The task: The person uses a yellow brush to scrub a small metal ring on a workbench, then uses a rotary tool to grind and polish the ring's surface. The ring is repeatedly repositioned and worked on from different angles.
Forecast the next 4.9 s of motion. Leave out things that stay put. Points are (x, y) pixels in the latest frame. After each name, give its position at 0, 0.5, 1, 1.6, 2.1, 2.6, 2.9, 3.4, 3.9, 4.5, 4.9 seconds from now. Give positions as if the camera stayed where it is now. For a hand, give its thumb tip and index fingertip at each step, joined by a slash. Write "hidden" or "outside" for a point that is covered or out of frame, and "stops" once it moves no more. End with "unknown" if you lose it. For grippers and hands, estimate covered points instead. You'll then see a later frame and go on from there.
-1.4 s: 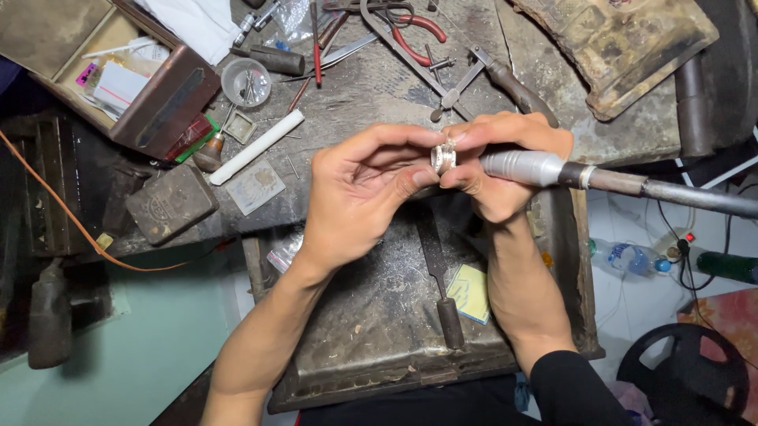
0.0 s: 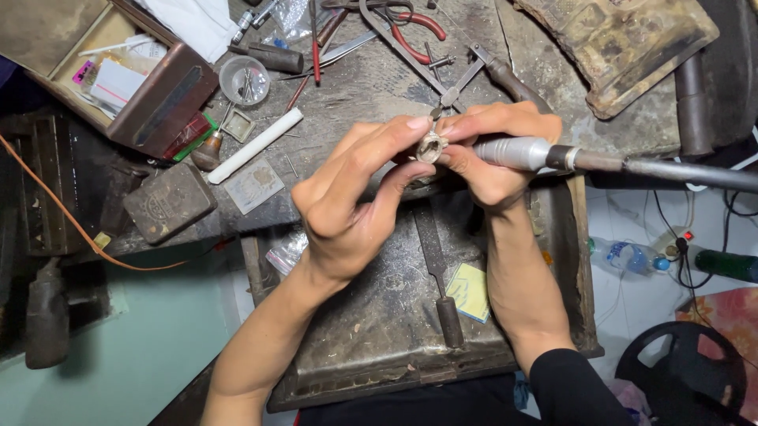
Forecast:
small silver ring: (430, 147) (429, 149) (429, 142) (420, 138) (374, 136) (372, 135) (372, 135) (372, 135) (372, 135) (380, 136) (421, 130)
silver rotary tool handpiece with flexible shaft: (525, 154) (519, 151) (529, 155) (554, 150) (580, 149) (571, 148) (557, 148) (561, 151) (559, 152) (585, 140) (597, 135)
white wax stick: (256, 146) (256, 146) (256, 146) (256, 146) (256, 146) (253, 149) (315, 144) (367, 187) (367, 196) (255, 142) (255, 142)
left hand: (429, 163)/(415, 127) (434, 164)/(415, 127) (427, 153)/(426, 120) (420, 145)/(419, 124) (385, 150)/(380, 146) (302, 124)/(293, 113) (346, 134)/(343, 117) (382, 167)/(395, 138) (383, 169)/(401, 148) (380, 143)/(390, 125) (430, 143)/(417, 125)
right hand: (434, 147)/(446, 135) (430, 144)/(440, 133) (433, 143)/(447, 135) (502, 123)/(485, 130) (533, 113)/(520, 113) (562, 98)/(513, 128) (558, 101)/(497, 130) (557, 105)/(500, 135) (553, 107)/(501, 137) (587, 96)/(537, 115) (597, 89)/(546, 112)

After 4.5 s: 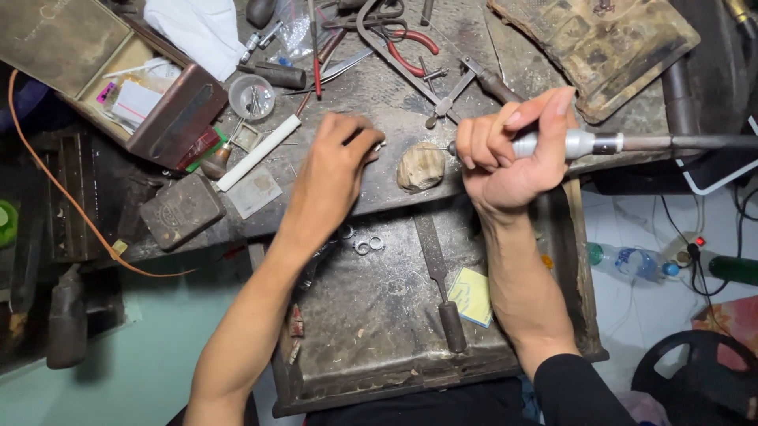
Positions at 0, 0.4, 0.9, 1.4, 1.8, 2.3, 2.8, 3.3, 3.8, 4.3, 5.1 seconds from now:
small silver ring: (378, 146) (416, 139) (422, 143) stops
silver rotary tool handpiece with flexible shaft: (568, 143) (579, 138) (570, 137) (566, 137) (564, 140) (561, 140) (558, 141) (554, 137) (550, 139) stops
left hand: (378, 152)/(387, 135) (425, 150)/(412, 135) (415, 151)/(414, 142) (418, 144)/(415, 143) (422, 141)/(408, 144) stops
right hand: (569, 102)/(522, 121) (576, 95)/(530, 118) (559, 91)/(522, 119) (539, 95)/(526, 129) (532, 100)/(528, 131) (529, 100)/(524, 133) (517, 104)/(521, 130) (511, 102)/(515, 131) (507, 104)/(510, 133) (505, 107)/(508, 136) (499, 108)/(505, 136)

